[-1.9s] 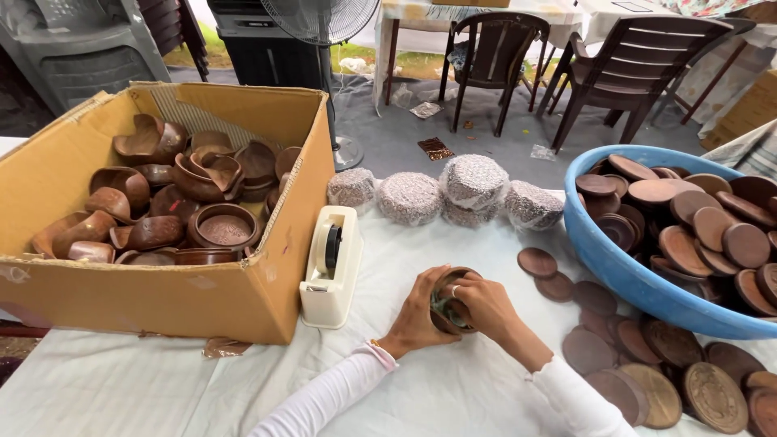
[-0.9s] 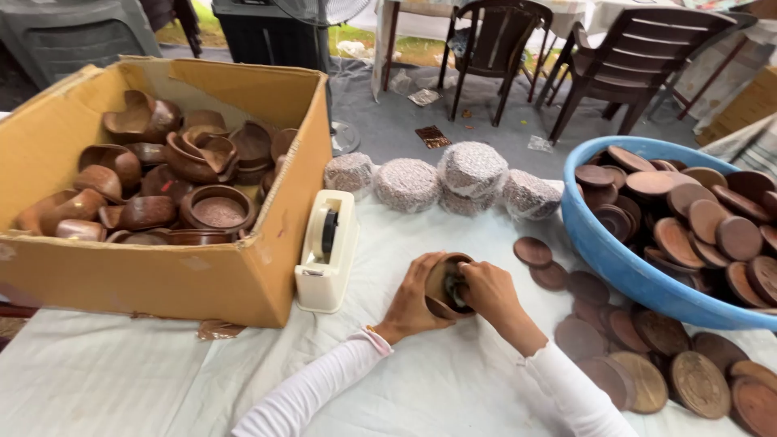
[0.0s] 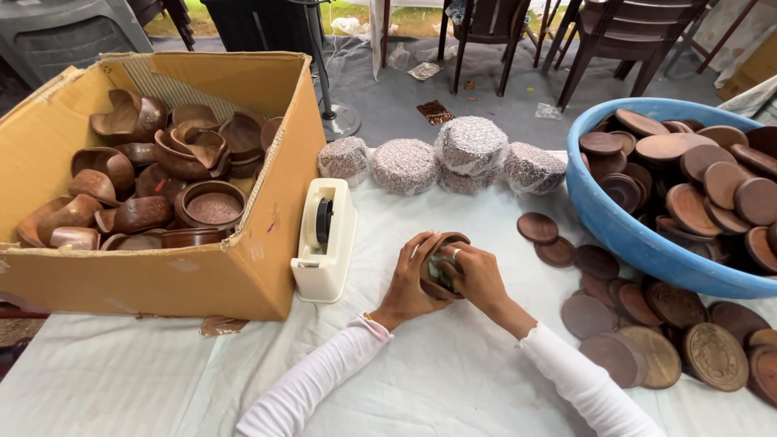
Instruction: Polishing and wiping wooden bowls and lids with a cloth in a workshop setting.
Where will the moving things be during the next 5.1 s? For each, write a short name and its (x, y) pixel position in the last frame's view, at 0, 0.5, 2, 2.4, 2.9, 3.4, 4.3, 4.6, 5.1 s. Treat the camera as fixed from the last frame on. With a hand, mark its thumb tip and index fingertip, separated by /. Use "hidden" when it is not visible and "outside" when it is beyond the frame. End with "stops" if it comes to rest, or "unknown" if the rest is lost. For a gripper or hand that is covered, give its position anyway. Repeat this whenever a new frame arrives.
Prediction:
green polishing cloth: (442, 269) (430, 271) (431, 275) (442, 263) (425, 271) (444, 264) (440, 252) stops
left hand: (455, 298)/(436, 234) (452, 295)/(430, 234) (449, 295)/(424, 229) (454, 298)/(432, 232) (447, 300)/(424, 230) (452, 302)/(432, 235) (450, 296)/(423, 229) (436, 266)/(435, 222) (423, 241)/(448, 238)
right hand: (449, 264)/(445, 253) (446, 285)/(426, 272) (443, 285)/(429, 271) (443, 258)/(455, 255) (446, 287)/(421, 269) (452, 262)/(458, 254) (443, 256)/(452, 250) (439, 261)/(435, 244) (438, 258)/(440, 241)

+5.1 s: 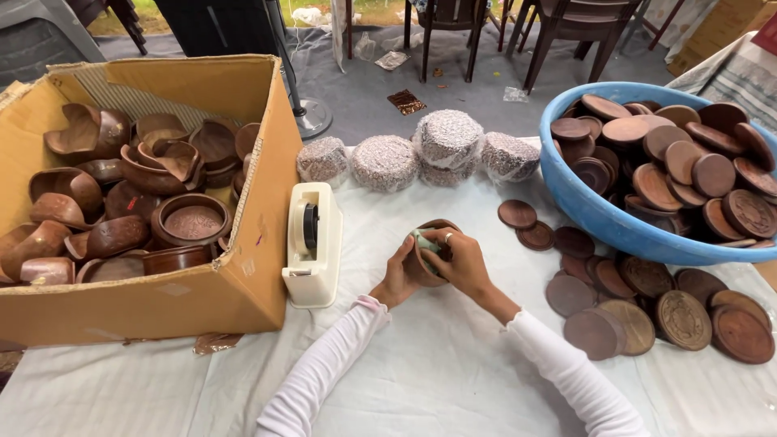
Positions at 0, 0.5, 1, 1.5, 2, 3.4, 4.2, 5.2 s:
green polishing cloth: (426, 244) (418, 255) (418, 259) (427, 259) (425, 265) (434, 268) stops
right hand: (425, 250)/(426, 233) (432, 275)/(420, 266) (425, 273)/(418, 260) (421, 262)/(421, 245) (438, 280)/(425, 275) (432, 273)/(425, 254) (430, 274)/(428, 257) (444, 276)/(428, 265)

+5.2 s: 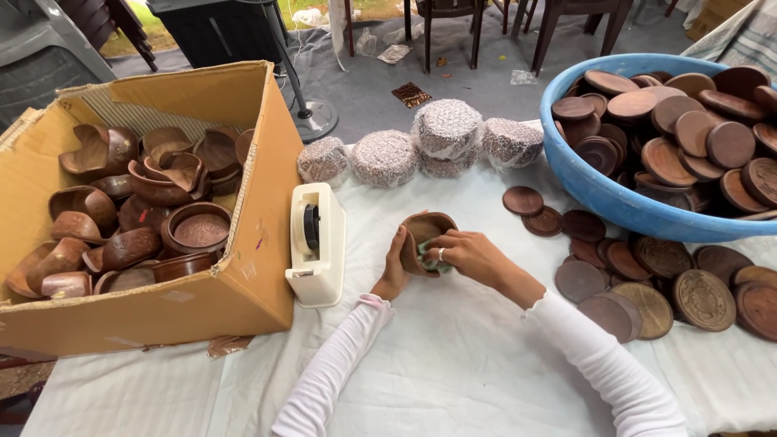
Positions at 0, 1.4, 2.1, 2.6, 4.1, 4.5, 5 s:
green polishing cloth: (435, 256) (423, 248) (429, 251) (432, 240) (434, 240) (439, 250) (435, 239)
left hand: (401, 225)/(424, 212) (403, 229)/(428, 213) (409, 228)/(423, 212) (411, 233)/(425, 209) (428, 255)/(434, 214) stops
right hand: (445, 262)/(428, 252) (422, 252)/(424, 237) (439, 262)/(426, 253) (444, 249)/(436, 227) (443, 255)/(430, 235) (442, 248)/(459, 254) (442, 256)/(431, 246)

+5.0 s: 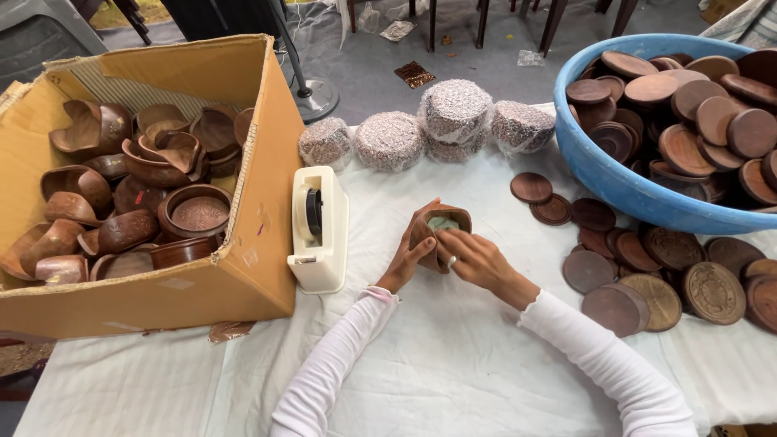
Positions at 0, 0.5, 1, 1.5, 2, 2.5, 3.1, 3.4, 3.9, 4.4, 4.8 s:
notched wooden bowl: (439, 237) (438, 236) (427, 223) (428, 223) (430, 222) (436, 228) stops
green polishing cloth: (442, 228) (444, 237) (463, 218) (447, 219) (435, 258) (462, 219) (457, 255) (464, 205) (453, 254) stops
left hand: (434, 243)/(437, 201) (432, 239)/(436, 202) (407, 214)/(423, 202) (420, 226)/(421, 195) (426, 233)/(428, 211) (433, 234)/(435, 232) (438, 235)/(434, 232) (434, 235)/(430, 240) (430, 231)/(428, 241) (438, 238)/(435, 239) (439, 237)/(435, 240)
right hand: (448, 246)/(437, 236) (448, 234)/(463, 237) (478, 196)/(462, 204) (463, 224)/(450, 211) (439, 249)/(434, 237) (465, 237)/(455, 234) (462, 247)/(451, 239) (464, 240)/(454, 237) (446, 257)/(440, 247) (464, 239)/(455, 239) (456, 252)/(451, 235)

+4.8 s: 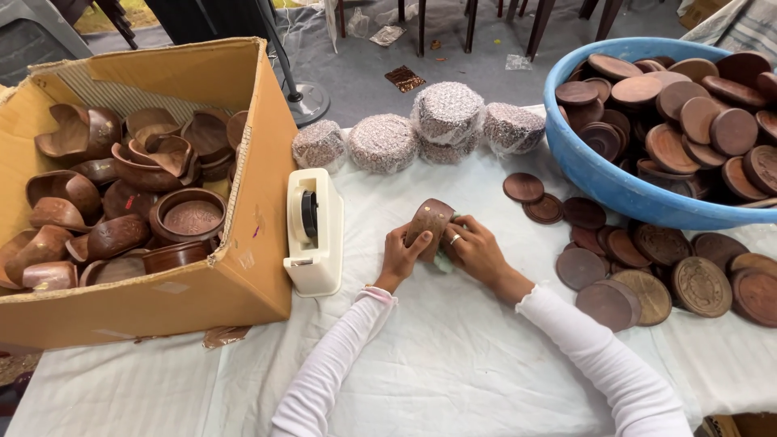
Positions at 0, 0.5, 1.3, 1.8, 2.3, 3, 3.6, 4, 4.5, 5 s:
notched wooden bowl: (429, 229) (430, 227) (441, 218) stops
green polishing cloth: (448, 246) (466, 230) (442, 241) (441, 248) (441, 246) (441, 247) (449, 240) (444, 246) (447, 246) (454, 236)
left hand: (431, 232)/(426, 236) (433, 229)/(425, 230) (423, 232)/(425, 196) stops
right hand: (448, 248)/(442, 231) (464, 231)/(467, 213) (451, 247)/(444, 230) (441, 251)/(438, 238) (449, 250)/(443, 238) (452, 249)/(443, 237) (449, 247)/(449, 238) (453, 251)/(447, 237) (455, 246)/(447, 234) (457, 240)/(449, 228)

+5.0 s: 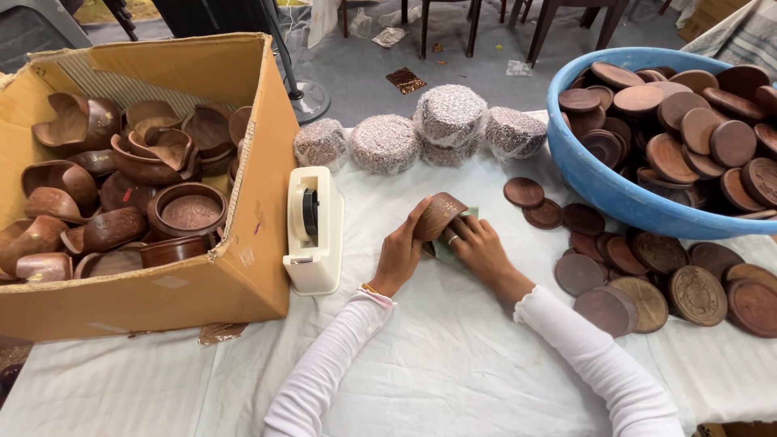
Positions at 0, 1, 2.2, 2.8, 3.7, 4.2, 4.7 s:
notched wooden bowl: (439, 218) (429, 216) (428, 216) (418, 214) (411, 210) (419, 215) (419, 215)
left hand: (419, 232)/(423, 197) (415, 226)/(409, 191) (419, 222)/(410, 190) (412, 216)/(394, 190) (412, 221)/(388, 197) (432, 237)/(399, 193) (435, 233)/(399, 193)
right hand: (453, 243)/(445, 231) (448, 239)/(443, 224) (452, 251)/(448, 230) (456, 243)/(447, 223) (442, 249)/(420, 235) (453, 235)/(443, 219) (444, 247)/(430, 228)

